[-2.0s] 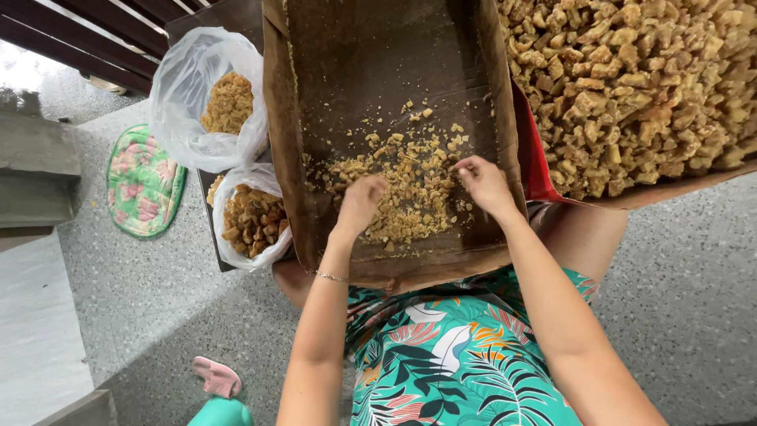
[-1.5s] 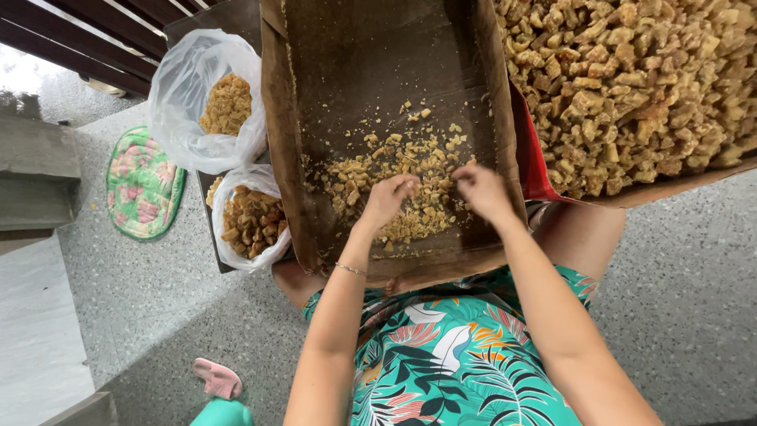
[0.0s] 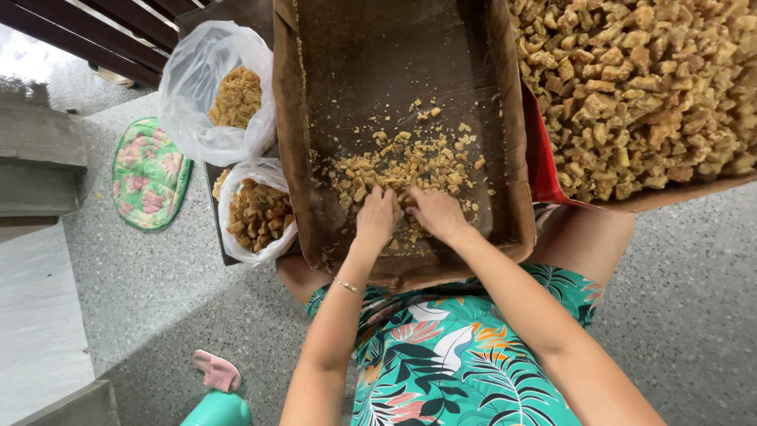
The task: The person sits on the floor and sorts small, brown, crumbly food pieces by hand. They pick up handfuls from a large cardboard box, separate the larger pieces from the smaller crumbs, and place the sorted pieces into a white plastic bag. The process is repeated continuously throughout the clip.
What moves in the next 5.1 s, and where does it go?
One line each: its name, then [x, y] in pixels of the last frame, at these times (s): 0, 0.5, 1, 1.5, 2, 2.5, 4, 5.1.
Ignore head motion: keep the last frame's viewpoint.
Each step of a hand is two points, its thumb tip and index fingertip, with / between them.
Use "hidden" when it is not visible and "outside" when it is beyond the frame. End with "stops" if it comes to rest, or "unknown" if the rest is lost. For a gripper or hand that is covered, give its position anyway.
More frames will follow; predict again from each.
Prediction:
handful of brown fried chunks: hidden hidden [463, 180] [465, 176] [467, 172] [454, 179] [476, 175] [568, 136]
left hand: [396, 212]/[391, 204] [381, 199]/[380, 199] [391, 206]/[384, 204] [394, 195]/[399, 182] [401, 190]/[402, 192] [399, 175]/[402, 166] [382, 181]/[383, 172] [388, 172]/[391, 157]
right hand: [407, 206]/[413, 198] [417, 217]/[417, 200] [467, 160]/[465, 174] [432, 190]/[422, 185] [477, 162]/[464, 147] [457, 150]/[447, 161] [487, 151]/[473, 147] [595, 98]/[577, 122]

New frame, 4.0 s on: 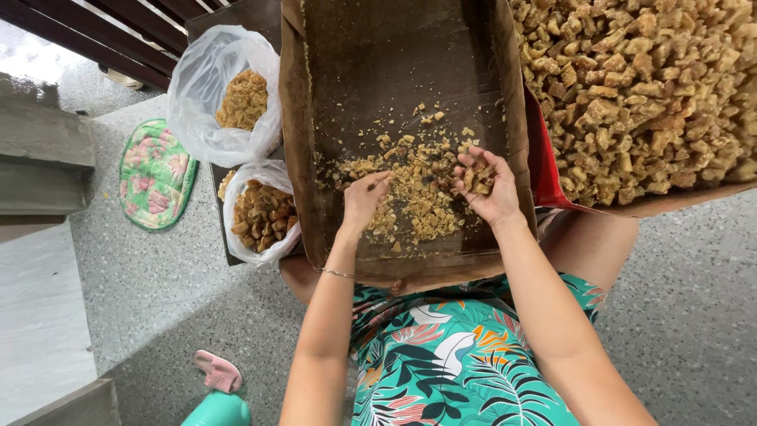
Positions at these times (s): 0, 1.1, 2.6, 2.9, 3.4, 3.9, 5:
handful of brown fried chunks: [477, 179] [567, 141] hidden hidden hidden hidden hidden
handful of brown fried chunks: hidden hidden [471, 198] [470, 197] [467, 196] [462, 195] [449, 194]
left hand: [384, 184]/[385, 175] [390, 175]/[393, 161] [401, 168]/[402, 169] [355, 174]/[348, 175] [390, 186]/[391, 183] [399, 201]/[398, 187] [401, 183]/[403, 176]
right hand: [488, 155]/[473, 151] [594, 104]/[575, 128] [468, 179]/[467, 176] [467, 179]/[466, 175] [465, 175]/[460, 175] [464, 171]/[454, 179] [470, 169]/[443, 174]

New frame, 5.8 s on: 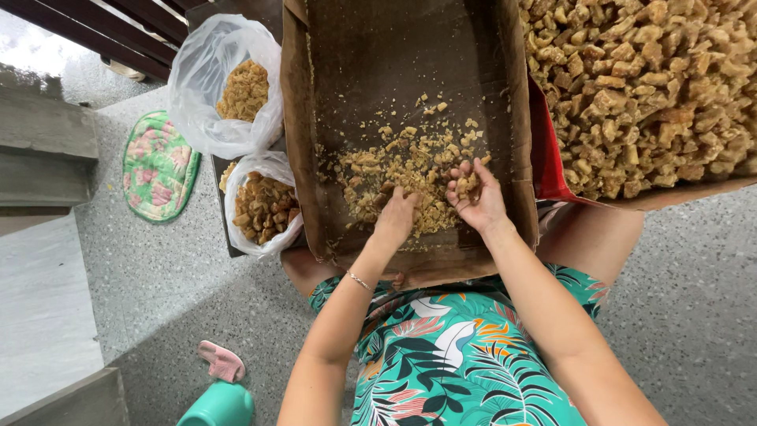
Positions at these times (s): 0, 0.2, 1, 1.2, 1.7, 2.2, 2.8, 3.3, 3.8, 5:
left hand: [411, 210]/[416, 200] [412, 210]/[416, 210] [405, 175]/[413, 170] [421, 181]/[424, 176] [418, 193]/[427, 186] [405, 200]/[410, 201] [384, 192]/[377, 190] [374, 176]/[379, 176] [361, 196]/[361, 185] [366, 225]/[367, 216]
right hand: [478, 161]/[466, 169] [477, 161]/[466, 170] [478, 160]/[461, 164] [478, 158]/[458, 161] [481, 156]/[472, 165] [493, 154]/[477, 157] [490, 156]/[472, 157] [488, 153]/[470, 155] [473, 158]/[461, 170] [475, 157]/[461, 164]

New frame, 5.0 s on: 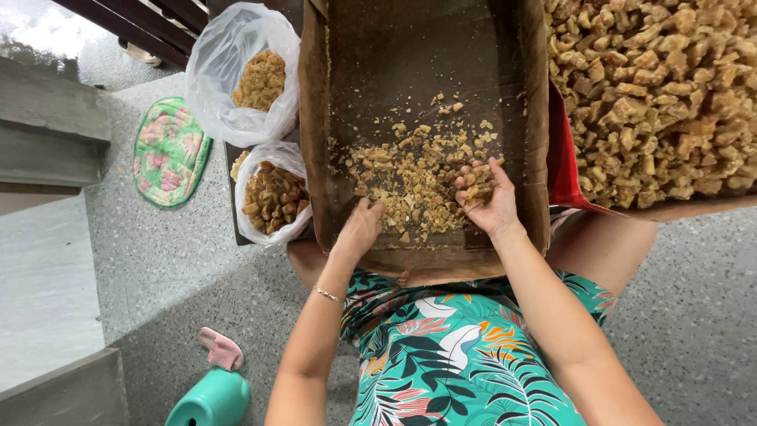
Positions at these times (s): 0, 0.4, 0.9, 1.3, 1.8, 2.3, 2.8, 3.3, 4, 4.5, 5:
handful of brown fried chunks: [477, 185] [476, 181] [482, 183] [465, 186] [476, 185] [476, 184] [478, 188] [688, 108] hidden hidden hidden
handful of brown fried chunks: hidden hidden hidden hidden hidden hidden hidden hidden hidden [474, 168] [457, 193]
left hand: [378, 220]/[380, 211] [376, 212]/[379, 206] [378, 216]/[379, 207] [425, 199]/[430, 186] [364, 179]/[348, 161] [358, 172]/[355, 164] [469, 185]/[483, 166] [352, 159]/[350, 145] [388, 177]/[379, 166] [381, 174]/[389, 154] [376, 168]/[381, 134]
right hand: [493, 159]/[479, 165] [496, 159]/[475, 158] [503, 158]/[484, 159] [485, 160]/[459, 160] [496, 158]/[476, 159] [495, 163]/[474, 158] [490, 164]/[465, 161] [712, 71]/[705, 78] [486, 166]/[483, 149] [483, 167]/[473, 153] [457, 164]/[452, 170]

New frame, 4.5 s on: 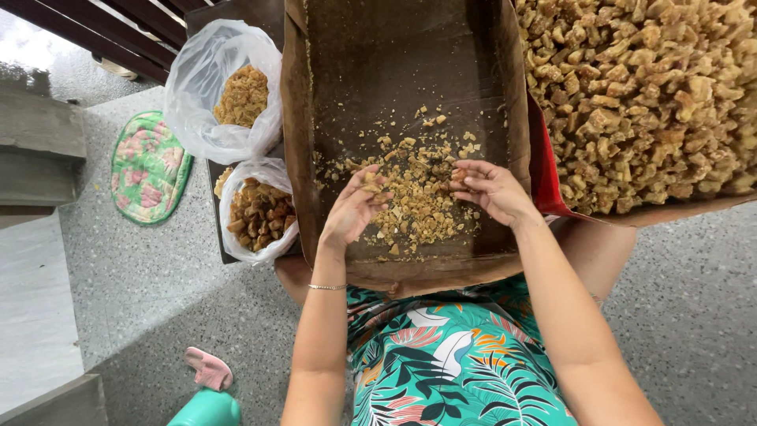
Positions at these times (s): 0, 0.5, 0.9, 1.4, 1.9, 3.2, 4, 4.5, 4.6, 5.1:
handful of brown fried chunks: [459, 179] [444, 203] [483, 199] [484, 199] [469, 203] hidden hidden hidden hidden hidden
left hand: [368, 187]/[376, 167] [364, 182]/[367, 149] [353, 169]/[356, 165] [358, 177]/[359, 169] [391, 191]/[402, 185] [396, 170]/[403, 162] [407, 160]/[408, 156] [437, 184]/[439, 172] [444, 189]/[444, 181] [438, 168]/[439, 167]
right hand: [467, 177]/[457, 164] [442, 175]/[438, 181] [488, 183]/[480, 178] [489, 181]/[481, 178] [477, 179]/[461, 181] [485, 158]/[479, 150] [500, 169]/[493, 156] [480, 166]/[484, 162] [481, 168]/[485, 160] [448, 178]/[448, 154]

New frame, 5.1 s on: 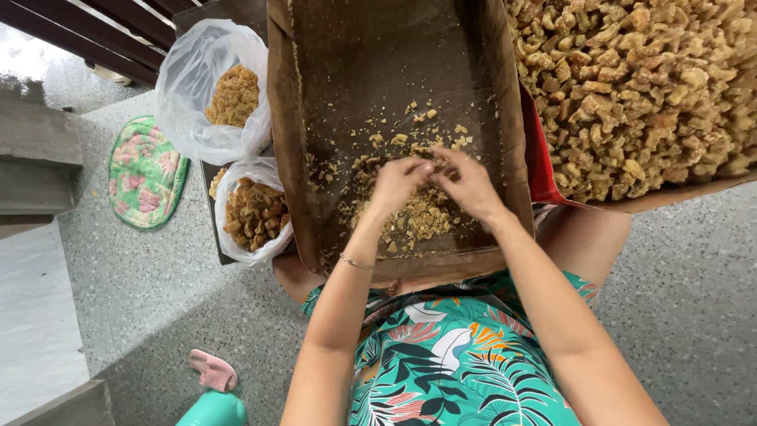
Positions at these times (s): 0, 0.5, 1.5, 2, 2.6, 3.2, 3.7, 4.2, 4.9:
pile of small golden food crumbs: [416, 201] [416, 201] [416, 201] [416, 201] [402, 189] [406, 177] [392, 178] [377, 149] [376, 109]
left hand: [426, 166]/[429, 165] [367, 214]/[353, 201] [386, 200]/[386, 198] [381, 194]/[378, 193] [401, 251]/[406, 253] [383, 183]/[382, 180] [333, 174]/[329, 168] [325, 155]/[327, 152] [321, 142]/[320, 139]
right hand: [437, 176]/[436, 151] [605, 100]/[611, 82] [473, 216]/[480, 203] [463, 220]/[470, 213] [433, 247]/[440, 242] [409, 248]/[404, 241] [351, 272]/[340, 259] [448, 151]/[458, 136] [455, 75]/[463, 59]

